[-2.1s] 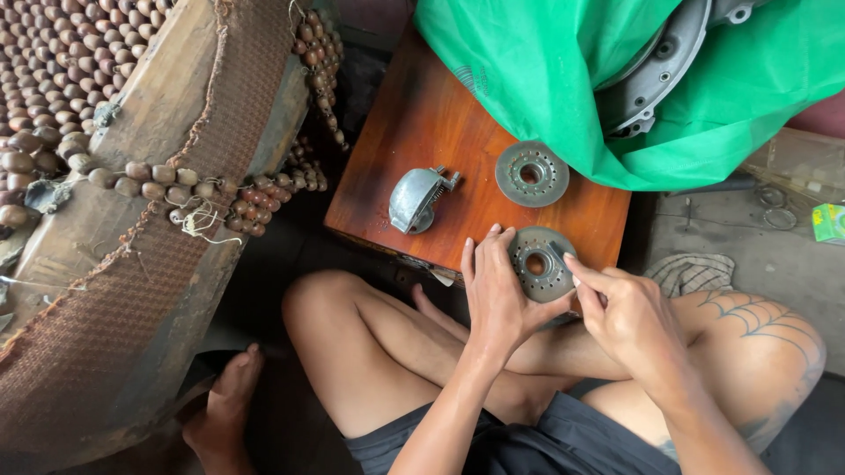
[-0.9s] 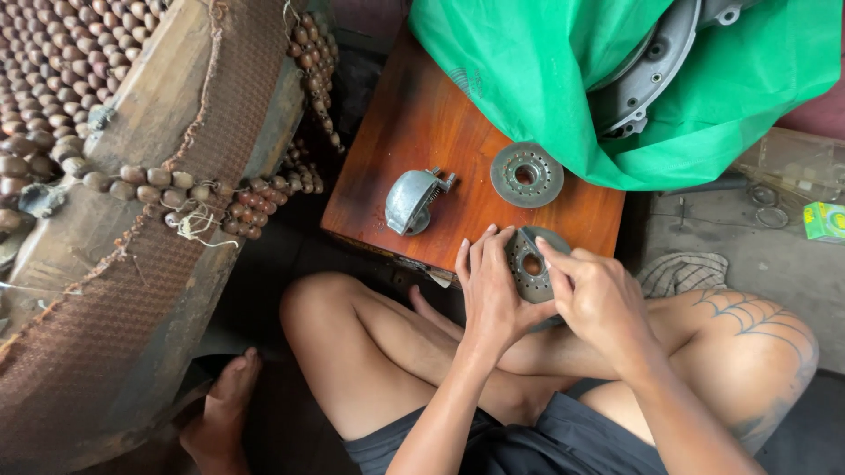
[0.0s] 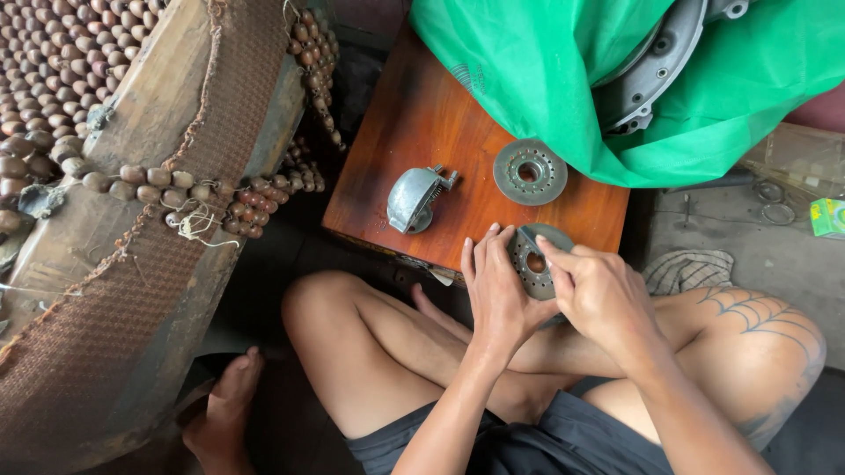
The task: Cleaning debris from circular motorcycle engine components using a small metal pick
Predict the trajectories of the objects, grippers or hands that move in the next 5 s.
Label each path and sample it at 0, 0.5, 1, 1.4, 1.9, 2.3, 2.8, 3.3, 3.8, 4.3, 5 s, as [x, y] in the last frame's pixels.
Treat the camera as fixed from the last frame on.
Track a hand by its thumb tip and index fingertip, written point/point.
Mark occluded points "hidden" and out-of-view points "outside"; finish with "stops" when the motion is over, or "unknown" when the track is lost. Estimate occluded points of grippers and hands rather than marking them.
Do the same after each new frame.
round perforated metal disc: [537, 263] [537, 262] [537, 261] [538, 261] [538, 281] [546, 272] [549, 280] [548, 282] [547, 275] stops
small black-handled wire brush: [532, 237] [535, 233] [536, 236] [536, 235] [556, 251] [558, 252] [569, 267] [571, 288] [572, 271] stops
left hand: [572, 293]/[514, 231] [573, 292]/[515, 232] [571, 288]/[513, 232] [569, 285]/[515, 231] [576, 304]/[514, 242] [581, 298]/[523, 235] [588, 304]/[529, 246] [583, 305]/[527, 249] [582, 302]/[526, 244] [587, 301]/[528, 238] [579, 306]/[526, 240]
right hand: [563, 268]/[543, 254] [556, 265]/[539, 241] [557, 265]/[541, 239] [556, 267]/[542, 240] [571, 280]/[554, 262] [574, 281]/[557, 258] [587, 307]/[574, 277] [586, 325]/[576, 295] [588, 311]/[578, 283] [600, 310]/[586, 282] [591, 311]/[576, 285]

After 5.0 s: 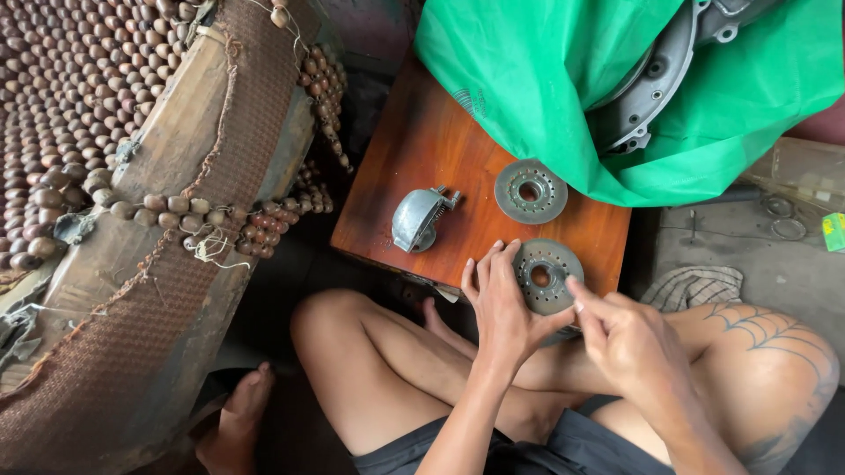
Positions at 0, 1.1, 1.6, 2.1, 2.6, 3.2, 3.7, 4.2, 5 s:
small black-handled wire brush: [568, 280] [529, 281] [538, 289] [579, 296] [585, 299] [575, 300] [577, 302] [583, 299] [562, 287]
left hand: [574, 308]/[518, 244] [559, 303]/[515, 241] [561, 318]/[519, 242] [570, 313]/[514, 242] [531, 319]/[499, 257] [538, 293]/[497, 254] [532, 323]/[491, 254] [538, 306]/[515, 242] [535, 301]/[512, 236]
right hand: [586, 314]/[570, 288] [556, 308]/[535, 291] [566, 314]/[544, 294] [589, 319]/[574, 289] [591, 313]/[584, 287] [577, 316]/[573, 294] [583, 315]/[572, 293] [575, 310]/[575, 296] [567, 307]/[563, 303]

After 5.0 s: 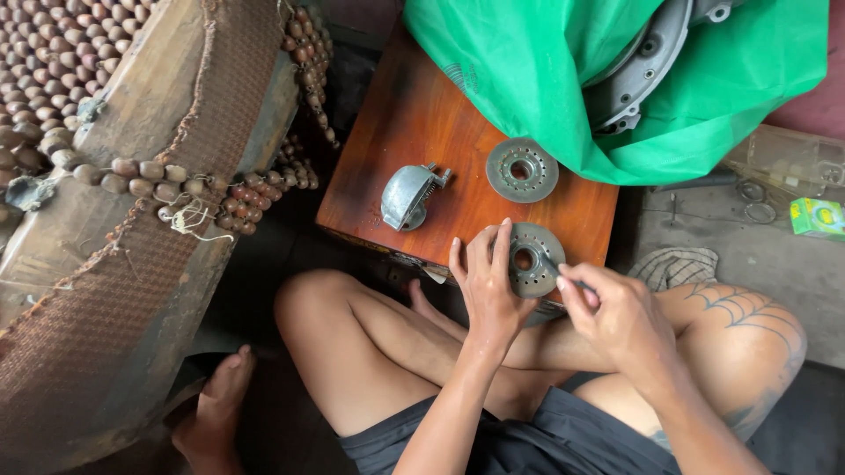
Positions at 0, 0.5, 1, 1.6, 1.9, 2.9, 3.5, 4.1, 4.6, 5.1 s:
small black-handled wire brush: [560, 272] [551, 275] [556, 272] [556, 274] [547, 276] [561, 277] [554, 273] [552, 278] [543, 269] [548, 270]
left hand: [530, 286]/[510, 220] [540, 280]/[510, 221] [544, 276]/[510, 222] [549, 279]/[512, 223] [536, 273]/[512, 220] stops

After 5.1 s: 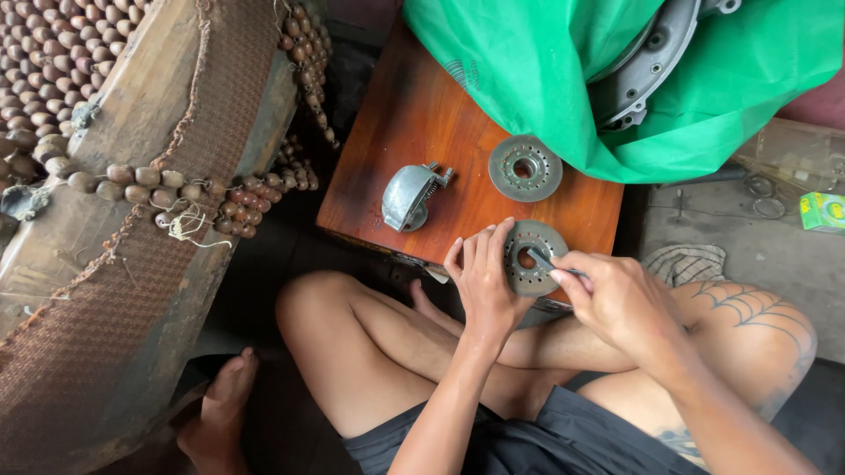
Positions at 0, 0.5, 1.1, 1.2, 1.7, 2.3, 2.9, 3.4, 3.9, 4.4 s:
small black-handled wire brush: [549, 267] [534, 268] [535, 272] [533, 269] [583, 279] [569, 324] [566, 339] [583, 312] [578, 275] [559, 241]
left hand: [540, 270]/[512, 218] [534, 266]/[508, 218] [526, 276]/[506, 218] [527, 278]/[508, 219] [557, 310]/[491, 222] [564, 339]/[557, 315] [554, 326]/[549, 322] [546, 290]/[539, 258] [562, 299]/[536, 202] [564, 290]/[527, 212]
right hand: [563, 285]/[558, 285] [548, 280]/[541, 278] [549, 287]/[542, 285] [549, 286]/[542, 282] [595, 289]/[581, 268] [584, 345]/[549, 318] [580, 349]/[566, 352] [604, 335]/[577, 303] [582, 300]/[576, 260] [575, 273]/[562, 242]

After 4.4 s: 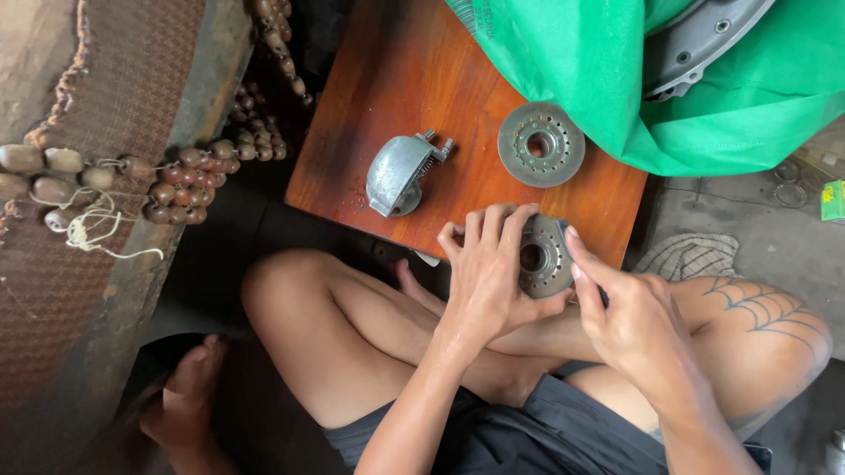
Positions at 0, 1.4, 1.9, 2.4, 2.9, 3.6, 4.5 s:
left hand: [570, 300]/[534, 204] [577, 314]/[529, 212] [578, 313]/[530, 215] [565, 299]/[526, 208] [565, 295]/[526, 203] [563, 291]/[524, 199] [569, 286]/[519, 193]
right hand: [585, 282]/[572, 241] [591, 286]/[572, 245] [595, 289]/[571, 243] [591, 298]/[566, 254] [586, 286]/[563, 244] [587, 284]/[569, 242] [587, 276]/[564, 237]

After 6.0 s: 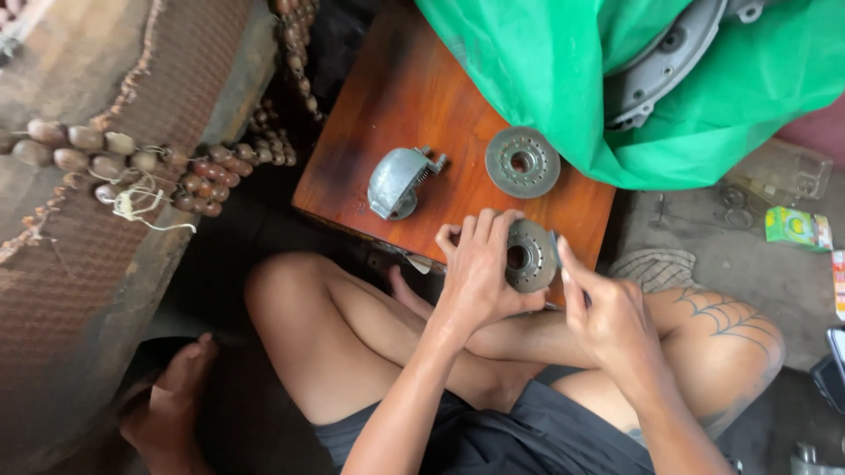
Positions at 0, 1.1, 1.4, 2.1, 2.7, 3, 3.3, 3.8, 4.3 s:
small black-handled wire brush: [556, 243] [550, 243] [551, 241] [559, 250] [561, 269] [558, 273] [554, 282] [557, 271] [548, 284]
left hand: [554, 301]/[520, 216] [551, 315]/[491, 226] [554, 313]/[512, 211] [557, 305]/[517, 219] [552, 303]/[515, 216] [556, 304]/[517, 217] [545, 302]/[515, 215] [525, 285]/[507, 216] [527, 279]/[504, 215]
right hand: [577, 280]/[559, 244] [558, 264]/[546, 231] [567, 272]/[552, 239] [575, 292]/[565, 255] [575, 301]/[560, 263] [574, 308]/[561, 269] [571, 312]/[560, 274] [567, 307]/[558, 270] [562, 312]/[550, 275]

